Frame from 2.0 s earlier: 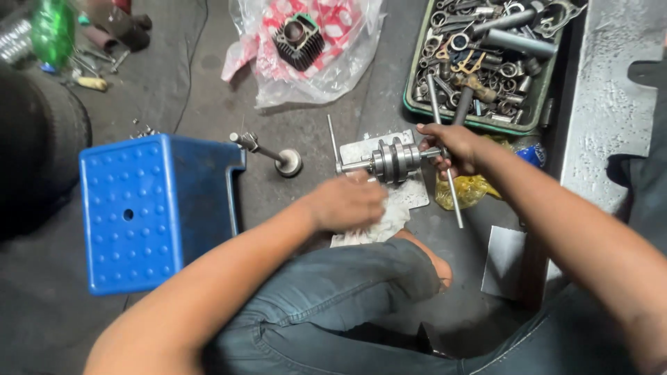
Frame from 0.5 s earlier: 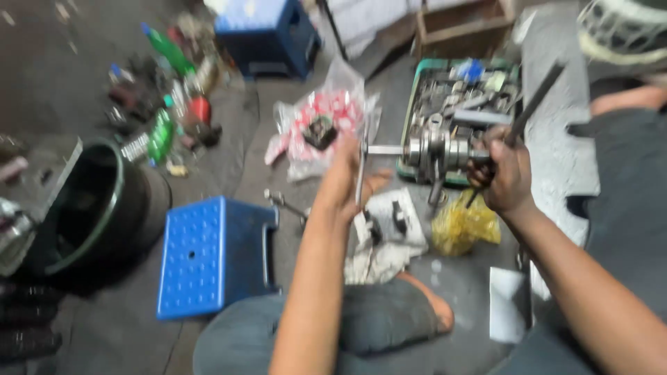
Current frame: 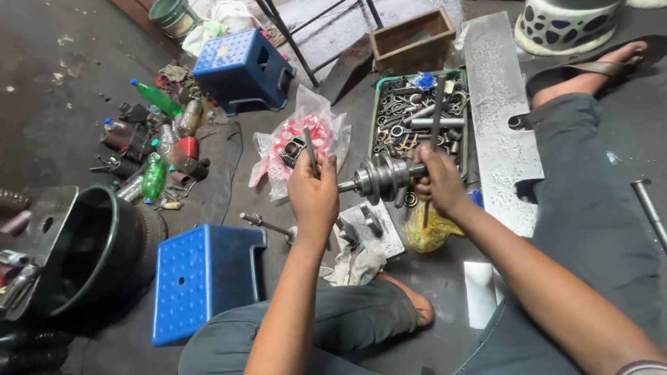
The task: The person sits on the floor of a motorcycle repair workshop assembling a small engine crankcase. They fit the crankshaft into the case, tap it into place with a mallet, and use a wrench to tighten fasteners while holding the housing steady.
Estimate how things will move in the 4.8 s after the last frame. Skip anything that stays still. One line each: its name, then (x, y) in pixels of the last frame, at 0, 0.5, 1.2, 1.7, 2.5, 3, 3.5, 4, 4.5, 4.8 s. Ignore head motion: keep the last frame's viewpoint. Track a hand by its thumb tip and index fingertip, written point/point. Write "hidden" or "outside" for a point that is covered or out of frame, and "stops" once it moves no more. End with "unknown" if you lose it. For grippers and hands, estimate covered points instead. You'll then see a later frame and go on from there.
steel crankshaft with connecting rod: (382, 178) (356, 186) (390, 198) (384, 200) (370, 265) (397, 245) (381, 225) (360, 228) (362, 209) (375, 221)
large two-handled die holder: (432, 167) (396, 188) (461, 187) (423, 189) (381, 293) (445, 210) (407, 214) (397, 224) (420, 197) (423, 212)
slim two-handled die holder: (317, 177) (323, 193) (299, 213) (341, 204) (281, 262) (302, 294) (344, 224) (321, 227) (284, 223) (326, 230)
left hand: (329, 155)/(326, 167) (341, 179)/(334, 179) (311, 171)/(324, 184) (348, 194)/(334, 200) (393, 331)/(392, 313) (310, 286)/(322, 243) (395, 264)/(351, 234) (370, 264)/(344, 222) (278, 217)/(307, 205) (309, 194)/(337, 209)
right hand: (424, 150)/(420, 167) (393, 168)/(401, 193) (475, 190)/(459, 172) (443, 165)/(418, 173) (374, 229)/(339, 249) (467, 196)/(444, 191) (421, 186)/(397, 199) (403, 195)/(389, 211) (422, 176)/(413, 188) (422, 219)/(422, 202)

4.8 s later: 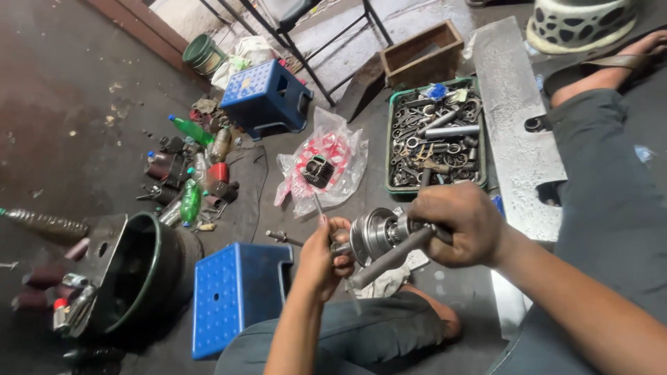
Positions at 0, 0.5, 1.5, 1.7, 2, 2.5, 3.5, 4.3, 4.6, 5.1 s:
steel crankshaft with connecting rod: (375, 236) (368, 230) (399, 243) (400, 250) (393, 248) (394, 251) (398, 240) (404, 237) stops
large two-handled die holder: (415, 226) (421, 218) (430, 234) (431, 235) (423, 229) (425, 237) (423, 232) (422, 228) (421, 226) (426, 233)
slim two-handled die holder: (332, 248) (317, 241) (347, 251) (352, 257) (352, 262) (348, 255) (336, 233) stops
left hand: (315, 213)/(343, 227) (325, 256)/(305, 220) (359, 242)/(364, 257) (364, 248)/(369, 261) (363, 253)/(371, 265) (359, 248)/(364, 262) (401, 233)/(382, 220) (406, 230)/(399, 235) (406, 230)/(397, 233) (405, 225)/(390, 223)
right hand: (412, 233)/(416, 217) (422, 194)/(416, 207) (419, 220)/(424, 230) (417, 221)/(420, 231) (412, 231)/(412, 231) (410, 244)/(413, 236) (415, 223)/(415, 231) (420, 223)/(419, 227) (420, 225)/(419, 221) (419, 222)/(419, 230)

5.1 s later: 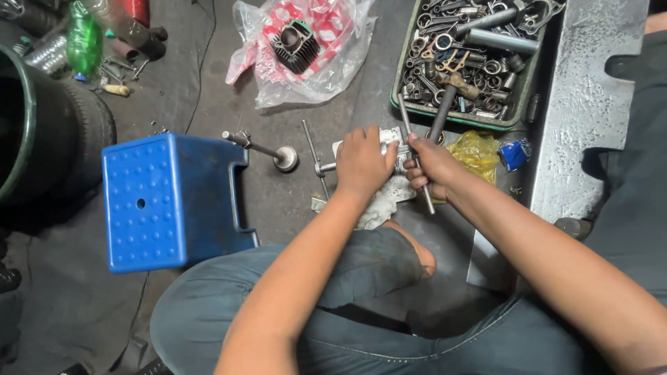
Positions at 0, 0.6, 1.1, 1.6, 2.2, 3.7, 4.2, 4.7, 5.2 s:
steel crankshaft with connecting rod: (394, 156) (386, 153) (376, 165) (376, 163) (375, 167) (375, 169) (374, 167) (376, 168) (380, 166)
large two-handled die holder: (416, 153) (411, 148) (407, 153) (407, 156) (418, 155) (418, 155) (420, 154) (423, 153) (430, 152)
left hand: (396, 143)/(376, 137) (394, 143)/(375, 142) (373, 135)/(361, 123) (384, 180)/(366, 145) (358, 163)/(366, 151) (366, 170)/(373, 159) (364, 170)/(371, 161) (367, 171)/(373, 164) (371, 169)/(379, 161)
right hand: (411, 138)/(407, 147) (406, 141)/(406, 150) (404, 168)/(397, 169) (412, 159)/(405, 149) (402, 155)/(405, 156) (426, 204)/(420, 203) (417, 203)/(442, 204) (412, 127)/(399, 156) (487, 256)/(478, 241)

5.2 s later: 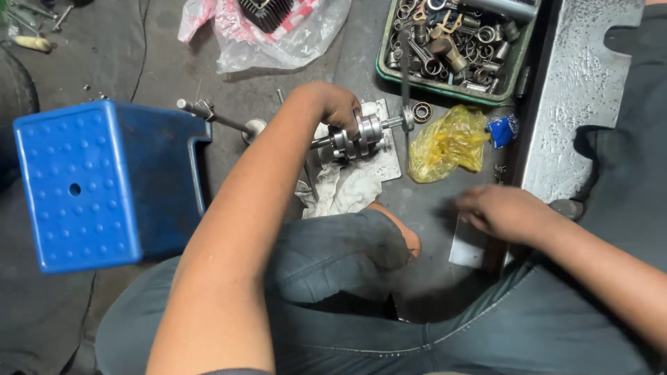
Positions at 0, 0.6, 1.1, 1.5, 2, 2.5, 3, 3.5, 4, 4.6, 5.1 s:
steel crankshaft with connecting rod: (356, 135) (362, 134) (353, 145) (353, 145) (363, 137) (337, 176) (338, 170) (330, 173) (333, 175) (329, 182) (328, 160)
large two-handled die holder: (407, 119) (407, 125) (404, 129) (406, 117) (389, 220) stops
left hand: (348, 138)/(355, 131) (368, 157)/(340, 114) (312, 141)/(291, 108) (293, 147)/(282, 126) (311, 161)/(310, 150) (286, 148)/(305, 128) (301, 138)/(306, 125) (270, 97)/(270, 101) (251, 82)/(261, 85) (193, 101)/(210, 83) (261, 131)/(247, 99)
right hand: (465, 220)/(455, 207) (426, 119)/(405, 132) (420, 106)/(399, 114) (425, 135)/(428, 153) (360, 166)/(368, 148) (360, 164)/(356, 148) (344, 122)/(340, 116) (340, 124)/(341, 119) (341, 125)/(338, 120) (340, 142)/(334, 131) (356, 142)/(343, 128)

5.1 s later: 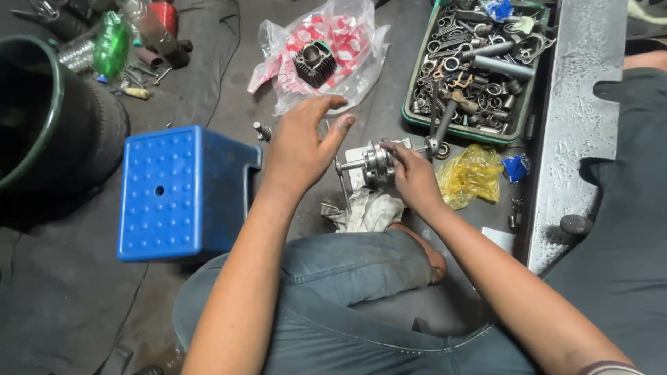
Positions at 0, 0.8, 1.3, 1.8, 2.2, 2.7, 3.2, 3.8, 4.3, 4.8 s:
steel crankshaft with connecting rod: (381, 160) (378, 163) (376, 160) (383, 188) (387, 179) (385, 178) (392, 185) (393, 187) (395, 182) (393, 179)
left hand: (350, 120)/(341, 102) (366, 146)/(358, 129) (339, 125)/(327, 116) (438, 237)/(430, 240) (367, 179)/(395, 163) (362, 185)/(395, 162) (374, 172)/(395, 161) (380, 163)/(400, 159) (379, 176)/(397, 160) (380, 179)/(397, 166)
right hand: (396, 161)/(387, 149) (383, 161)/(382, 153) (386, 158)/(387, 156) (388, 158)/(389, 151) (388, 156)/(390, 154) (394, 166)/(394, 161) (395, 165)/(394, 160) (398, 181)/(396, 175) (406, 163)/(398, 160) (376, 135)/(379, 128)

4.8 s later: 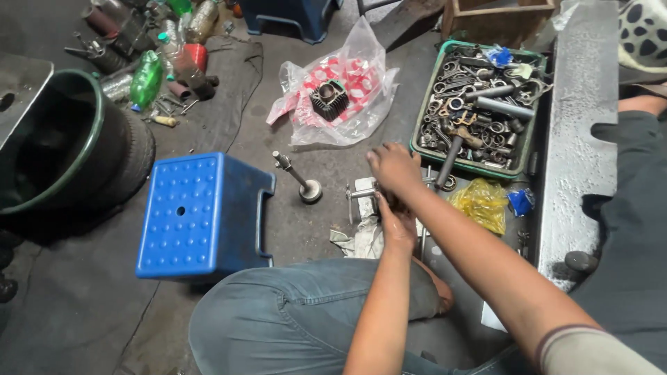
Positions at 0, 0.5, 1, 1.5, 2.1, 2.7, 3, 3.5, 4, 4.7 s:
left hand: (376, 196)/(393, 186) (372, 204)/(385, 195) (373, 204)/(383, 202) (374, 210)/(378, 207) (375, 209)/(385, 204) (374, 207)/(382, 208) (374, 206)/(382, 208) (374, 204)/(385, 203) stops
right hand: (371, 154)/(374, 148) (428, 231)/(426, 228) (417, 180)/(422, 190) (419, 175)/(420, 185) (418, 176)/(418, 183) (416, 181)/(413, 180) (417, 173)/(420, 185) (418, 175)/(417, 184) (419, 175)/(418, 179) (415, 182)/(415, 178)

